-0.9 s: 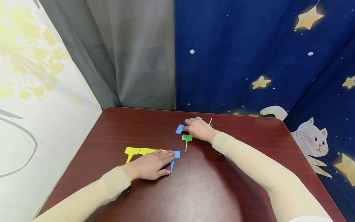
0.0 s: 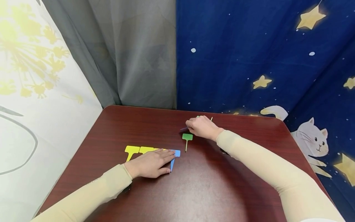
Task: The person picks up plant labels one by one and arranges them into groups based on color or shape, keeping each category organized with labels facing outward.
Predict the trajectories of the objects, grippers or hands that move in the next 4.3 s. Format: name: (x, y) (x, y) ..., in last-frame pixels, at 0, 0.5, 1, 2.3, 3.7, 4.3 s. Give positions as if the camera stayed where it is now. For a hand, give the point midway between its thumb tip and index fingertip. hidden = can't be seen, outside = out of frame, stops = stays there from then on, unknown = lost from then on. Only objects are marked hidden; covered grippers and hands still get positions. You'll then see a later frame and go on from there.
blue T-shaped plant label: (184, 129) (191, 133) (191, 145) (188, 157) stops
right hand: (187, 128) (192, 133) (195, 144) (188, 158) (186, 158) (188, 150)

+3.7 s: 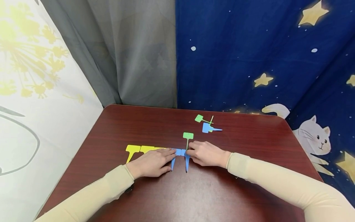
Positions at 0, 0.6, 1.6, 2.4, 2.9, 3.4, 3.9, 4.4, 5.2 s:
blue T-shaped plant label: (209, 128) (209, 128) (207, 128) (208, 128) (208, 125) (204, 126) (205, 129) (204, 137) (202, 149)
left hand: (171, 162) (176, 164) (181, 164) stops
right hand: (186, 156) (189, 149) (210, 131) (211, 130) (211, 128) (207, 127) (209, 132) (208, 139) (201, 152)

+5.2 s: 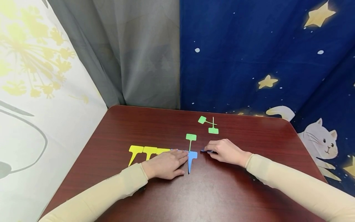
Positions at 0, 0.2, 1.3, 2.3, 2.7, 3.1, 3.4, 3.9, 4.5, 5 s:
blue T-shaped plant label: (205, 150) (204, 152) (204, 158) stops
green thin-stemmed plant label: (191, 139) (191, 139) (191, 139) (191, 139) (191, 139) (191, 139) (189, 137) (192, 137) (196, 137) (206, 139)
right hand: (204, 153) (202, 154) (201, 157) (202, 159) (201, 152) (193, 146) (188, 147) (190, 147) (195, 142) (207, 146)

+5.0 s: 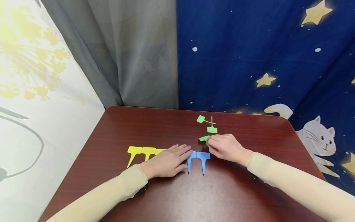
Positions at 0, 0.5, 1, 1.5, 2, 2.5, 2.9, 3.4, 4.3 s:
green thin-stemmed plant label: (205, 139) (212, 146) (216, 155) (217, 157) stops
left hand: (187, 159) (190, 161) (193, 165) (194, 166) unknown
right hand: (206, 146) (214, 153) (217, 162) (216, 170) (216, 172) (215, 167) (216, 165) (216, 146) (212, 123)

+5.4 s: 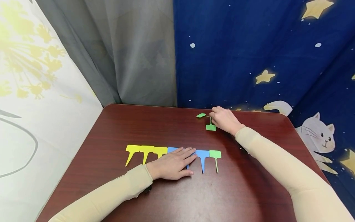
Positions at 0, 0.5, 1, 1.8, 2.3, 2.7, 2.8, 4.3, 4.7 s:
green thin-stemmed plant label: (202, 115) (205, 114) (211, 123) (225, 140) (226, 149) (227, 153) (227, 154) stops
right hand: (209, 118) (211, 116) (217, 128) (230, 148) (230, 159) (231, 166) (231, 167) (225, 164) (224, 158)

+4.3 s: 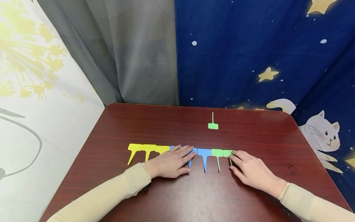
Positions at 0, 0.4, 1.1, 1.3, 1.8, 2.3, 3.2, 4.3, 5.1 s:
green thin-stemmed plant label: (213, 125) (213, 125) (213, 125) (213, 125) (213, 124) (213, 124) (218, 122) (241, 130) (245, 143)
right hand: (227, 163) (226, 157) (215, 132) (213, 129) (214, 128) (213, 128) (219, 123) (235, 127) (241, 142)

